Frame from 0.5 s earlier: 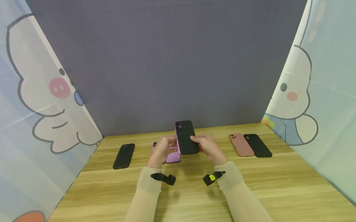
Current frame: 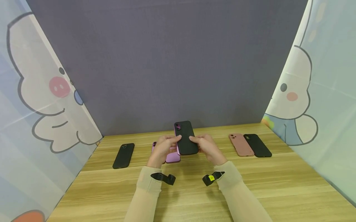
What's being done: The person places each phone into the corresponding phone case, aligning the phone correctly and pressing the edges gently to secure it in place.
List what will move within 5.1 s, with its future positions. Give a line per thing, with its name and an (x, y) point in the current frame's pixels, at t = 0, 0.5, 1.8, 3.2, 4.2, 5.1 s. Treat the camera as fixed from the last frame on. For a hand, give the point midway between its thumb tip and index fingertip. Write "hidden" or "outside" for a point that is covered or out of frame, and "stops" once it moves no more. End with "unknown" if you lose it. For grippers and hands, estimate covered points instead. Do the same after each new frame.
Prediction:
left hand: (181, 140) (180, 140) (179, 139) (172, 135) (168, 132) (165, 131)

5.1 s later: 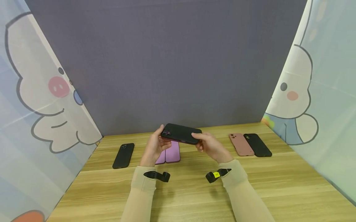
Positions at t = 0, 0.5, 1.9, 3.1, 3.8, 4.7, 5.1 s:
right hand: (192, 140) (192, 136) (199, 138) (197, 139) (192, 138) (197, 140) (198, 140)

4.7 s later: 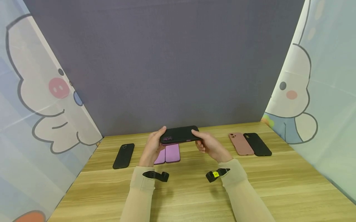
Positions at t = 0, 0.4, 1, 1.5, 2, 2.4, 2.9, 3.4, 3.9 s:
purple phone with black case: (180, 135) (179, 135) (182, 131) (182, 131) (184, 128) (183, 128) (182, 129) (182, 134) (183, 134)
right hand: (196, 139) (197, 139) (200, 135) (199, 136) (199, 135) (198, 135) stops

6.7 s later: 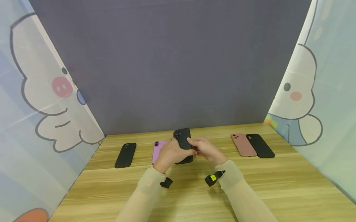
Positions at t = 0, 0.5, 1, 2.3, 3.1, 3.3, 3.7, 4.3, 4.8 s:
purple phone with black case: (183, 146) (175, 149) (159, 151) (143, 153) stops
left hand: (187, 150) (179, 158) (161, 159) (145, 159) (146, 162) (146, 161) (145, 159) (144, 159) (154, 155)
right hand: (190, 147) (186, 150) (206, 150) (235, 142) (245, 147) stops

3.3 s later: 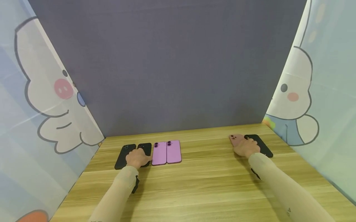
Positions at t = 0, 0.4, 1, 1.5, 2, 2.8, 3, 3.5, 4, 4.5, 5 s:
left hand: (145, 162) (145, 160) (144, 159) (154, 155) (160, 159) (162, 157) (163, 158) (161, 155) (159, 154) (155, 154) (152, 151)

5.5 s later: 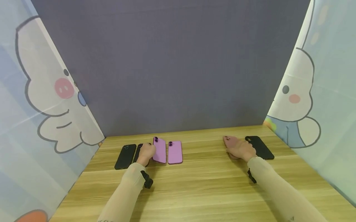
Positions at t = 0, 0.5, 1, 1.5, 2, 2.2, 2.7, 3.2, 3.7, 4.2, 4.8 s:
purple phone: (160, 150) (163, 150) (168, 150) (172, 149) (174, 147) (175, 146) (177, 143) (180, 141) (181, 139) stops
pink phone case: (233, 146) (225, 146) (218, 147) (211, 147) (205, 146) (202, 143) (199, 139) (195, 136) (193, 136) stops
left hand: (150, 151) (153, 151) (158, 151) (163, 147) (166, 147) (166, 145) (168, 143) (172, 142) (172, 140) (174, 140) (175, 140)
right hand: (235, 151) (227, 156) (219, 158) (211, 157) (205, 155) (203, 153) (200, 148) (196, 145) (193, 140) (191, 140) (190, 139)

